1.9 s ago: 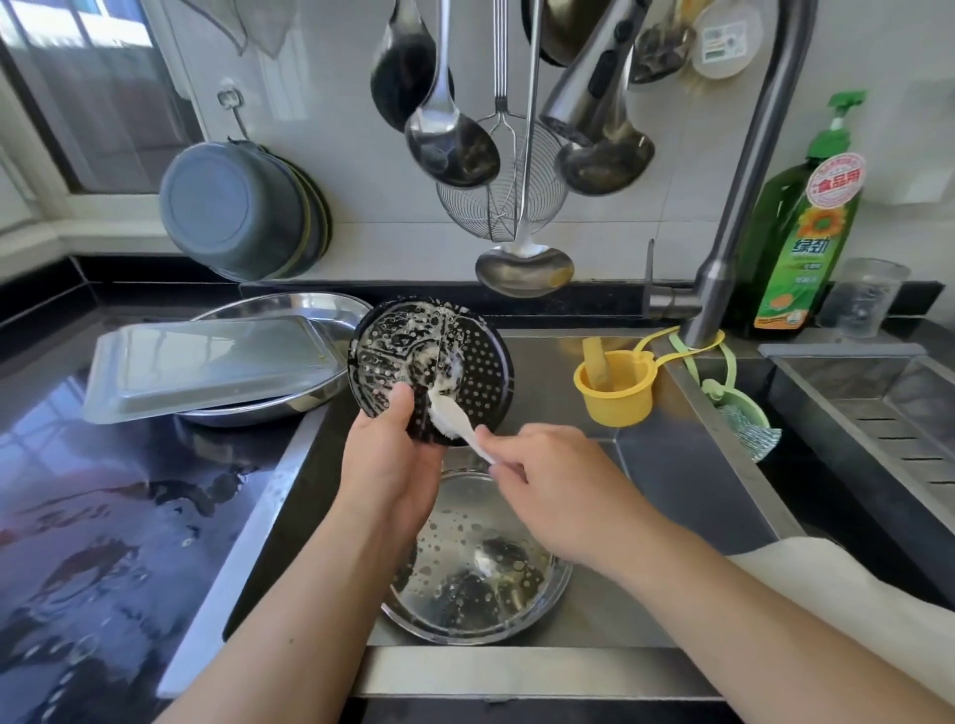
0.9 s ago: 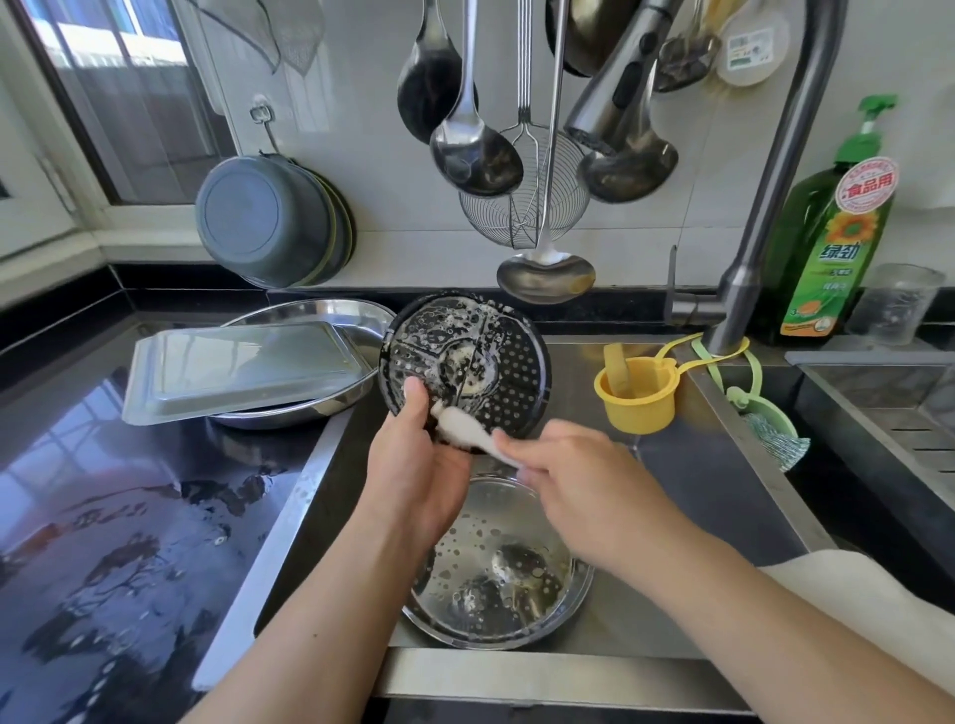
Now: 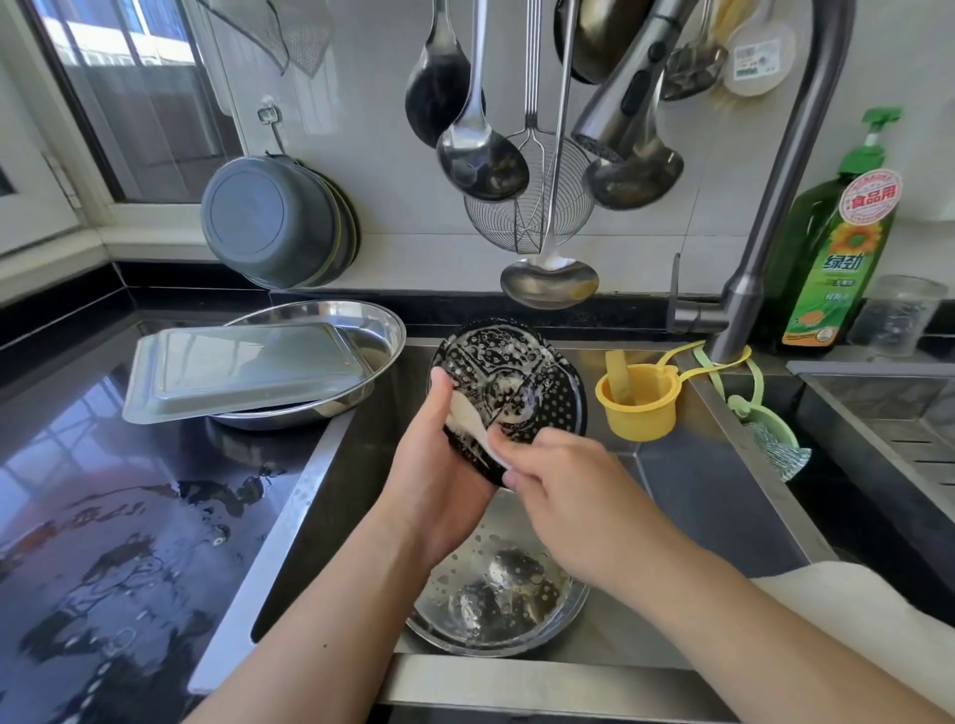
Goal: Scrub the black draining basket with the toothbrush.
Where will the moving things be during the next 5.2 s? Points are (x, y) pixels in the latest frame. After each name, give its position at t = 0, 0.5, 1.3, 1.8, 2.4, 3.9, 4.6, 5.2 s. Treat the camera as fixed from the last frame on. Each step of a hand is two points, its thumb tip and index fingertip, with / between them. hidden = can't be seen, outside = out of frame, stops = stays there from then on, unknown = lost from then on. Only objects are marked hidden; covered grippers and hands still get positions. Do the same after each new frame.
black perforated draining basket: (510, 397) (541, 406) (471, 393) (479, 402) (450, 384) (458, 388) (455, 389) (470, 407)
white toothbrush: (476, 428) (491, 427) (508, 465) (503, 448) (523, 431) (541, 426) (486, 467) (554, 421)
left hand: (448, 372)/(520, 376) (519, 473)/(535, 430) (408, 410)/(403, 385) (419, 411)/(435, 387) (392, 409)/(401, 382) (394, 397)/(412, 375) (392, 396)/(409, 378) (401, 387)/(414, 374)
right hand: (506, 465)/(480, 415) (527, 449)/(494, 408) (543, 475)/(508, 442) (533, 471)/(505, 433) (554, 452)/(526, 415) (573, 444)/(545, 415) (521, 485)/(500, 459) (583, 434)/(605, 476)

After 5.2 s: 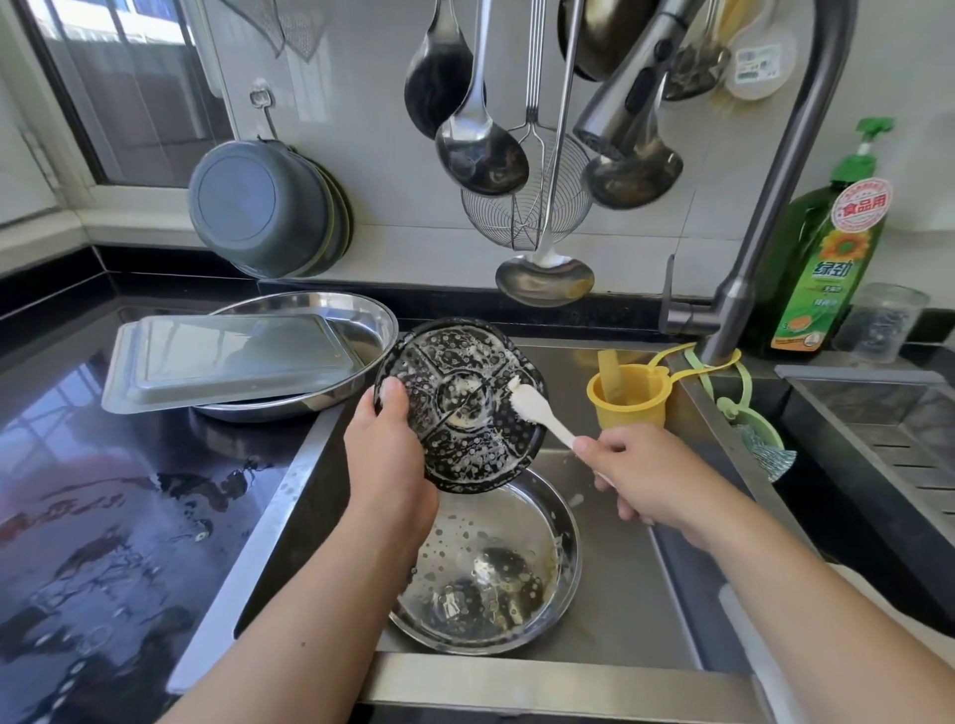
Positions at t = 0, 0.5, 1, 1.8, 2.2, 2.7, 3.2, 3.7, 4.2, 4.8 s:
black perforated draining basket: (463, 403) (473, 411) (482, 412) (461, 411) (461, 413) (461, 414) (487, 415) (510, 446) (529, 468) (530, 436)
white toothbrush: (548, 419) (546, 438) (564, 398) (551, 448) (558, 415) (549, 426) (566, 397) (579, 396) (555, 391) (552, 387)
left hand: (394, 382)/(407, 369) (409, 376)/(436, 368) (417, 371)/(442, 369) (392, 375)/(419, 371) (390, 379)/(420, 376) (384, 387)/(412, 381) (415, 384)/(447, 386) (446, 389)/(476, 411) (491, 391)/(507, 425) (494, 462)/(519, 379)
right hand: (576, 433)/(596, 476) (570, 445)/(598, 490) (589, 407)/(615, 455) (578, 451)/(607, 494) (585, 427)/(608, 474) (573, 440)/(598, 487) (589, 409)/(607, 458) (601, 411)/(612, 461) (581, 410)/(592, 463) (566, 403)/(601, 459)

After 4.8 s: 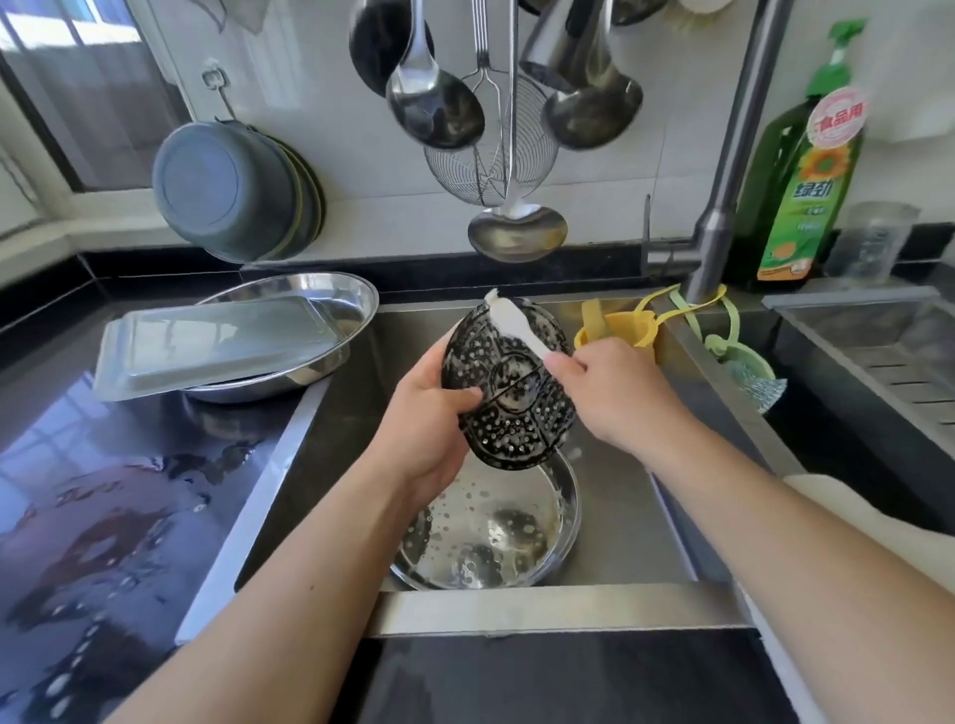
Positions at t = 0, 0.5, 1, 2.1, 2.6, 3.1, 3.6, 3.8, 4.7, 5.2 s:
black perforated draining basket: (510, 385) (445, 341) (455, 389) (466, 432) (467, 397) (451, 402) (486, 409) (489, 415) (484, 391) (478, 380)
white toothbrush: (527, 334) (447, 419) (562, 355) (568, 328) (510, 341) (514, 337) (523, 335) (516, 337) (508, 332) (497, 348)
left hand: (476, 413)/(494, 331) (387, 357)/(398, 325) (391, 399)/(387, 339) (425, 377)/(425, 386) (412, 373)/(461, 365) (423, 385)/(474, 359) (467, 446)/(496, 396) (474, 450)/(495, 398) (472, 418)/(477, 371) (471, 400)/(471, 353)
right hand: (543, 349)/(581, 399) (469, 424)/(525, 463) (588, 364)/(607, 411) (597, 343)/(600, 388) (540, 358)/(556, 408) (542, 357)/(561, 409) (544, 351)/(563, 407) (539, 353)/(564, 409) (534, 346)/(556, 404) (526, 361)/(552, 419)

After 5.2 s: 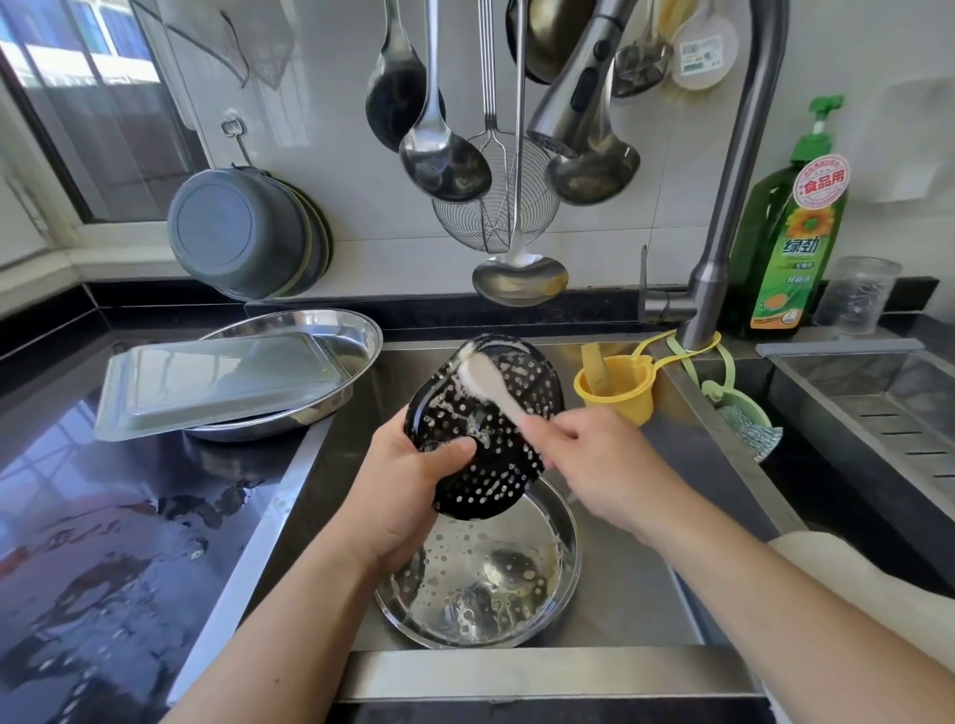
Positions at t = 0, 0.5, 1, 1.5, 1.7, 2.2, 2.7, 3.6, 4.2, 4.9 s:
black perforated draining basket: (482, 427) (478, 419) (466, 414) (473, 417) (479, 421) (486, 437) (469, 421) (462, 418) (465, 418) (437, 395)
white toothbrush: (501, 396) (518, 384) (534, 381) (546, 364) (544, 369) (508, 380) (526, 387) (496, 407) (486, 418) (496, 424)
left hand: (476, 449)/(475, 400) (473, 441)/(471, 391) (454, 434)/(457, 387) (466, 435)/(461, 386) (472, 443)/(476, 400) (479, 453)/(479, 420) (457, 438)/(458, 391) (457, 431)/(450, 385) (402, 372)/(447, 371) (366, 374)/(420, 360)
right hand: (529, 409)/(555, 467) (535, 399)/(569, 457) (557, 389)/(587, 441) (563, 387)/(577, 438) (551, 394)/(564, 445) (528, 403)/(546, 458) (548, 401)/(575, 453) (521, 424)/(557, 477) (512, 428)/(555, 479) (522, 432)/(561, 482)

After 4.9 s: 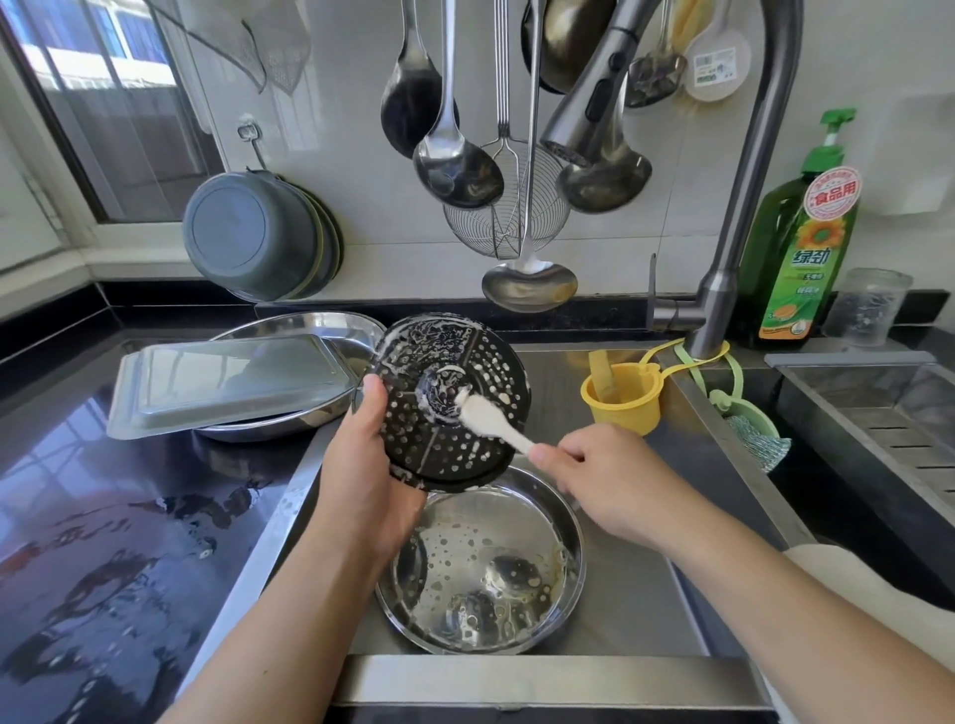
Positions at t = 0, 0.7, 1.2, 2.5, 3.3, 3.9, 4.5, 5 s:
black perforated draining basket: (446, 400) (465, 416) (502, 450) (467, 424) (466, 424) (444, 414) (466, 425) (452, 418)
white toothbrush: (504, 430) (496, 429) (510, 408) (525, 412) (545, 395) (550, 411) (561, 391) (550, 402)
left hand: (376, 378)/(430, 365) (406, 380)/(448, 370) (478, 433)/(494, 416) (442, 418)/(450, 387) (438, 418)/(444, 389) (413, 411)/(424, 384) (435, 417)/(445, 386) (422, 412)/(433, 385)
right hand: (530, 438)/(569, 489) (527, 436)/(561, 490) (536, 422)/(565, 474) (556, 419)/(581, 474) (566, 407)/(590, 460) (570, 422)/(594, 473) (578, 410)/(595, 459) (569, 416)/(592, 469)

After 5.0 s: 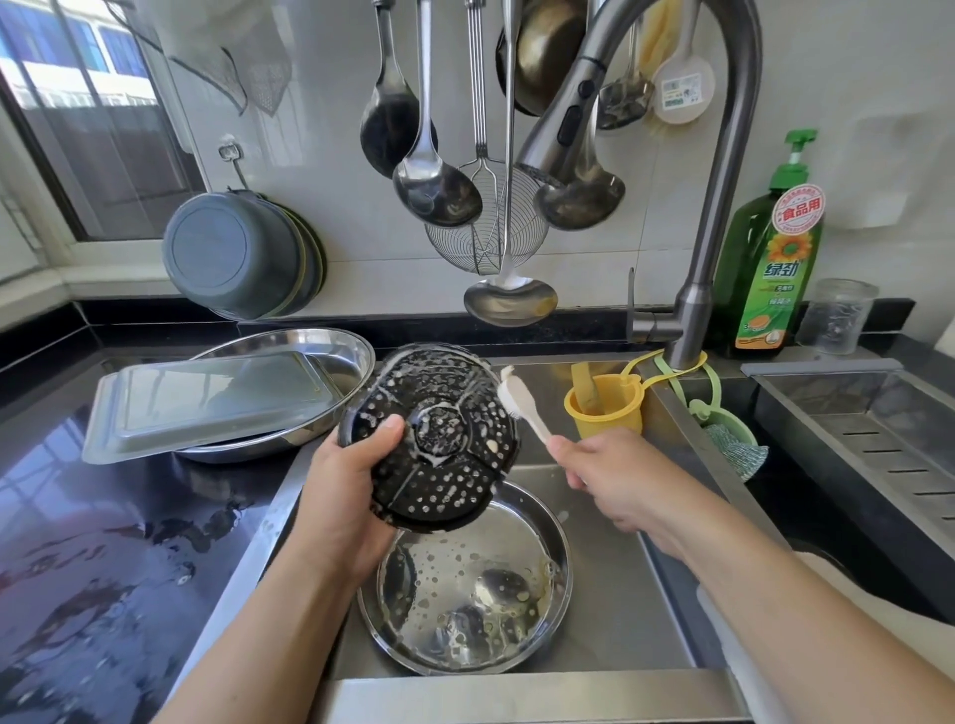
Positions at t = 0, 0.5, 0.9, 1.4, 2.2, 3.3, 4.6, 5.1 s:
black perforated draining basket: (434, 434) (438, 434) (440, 436) (436, 434) (412, 418) (444, 434) (391, 413) (415, 404)
white toothbrush: (531, 417) (521, 410) (504, 441) (511, 441) (517, 442) (504, 424) (503, 437) (468, 448)
left hand: (404, 430)/(415, 402) (406, 430)/(416, 401) (409, 429)/(420, 402) (403, 428)/(412, 402) (378, 415)/(396, 395) (413, 427)/(420, 401) (362, 412)/(383, 396) (382, 408)/(396, 388)
right hand: (550, 430)/(573, 483) (543, 426)/(562, 482) (531, 448)/(557, 502) (539, 447)/(568, 500) (545, 448)/(575, 503) (533, 435)/(562, 487) (530, 447)/(561, 502) (491, 457)/(526, 512)

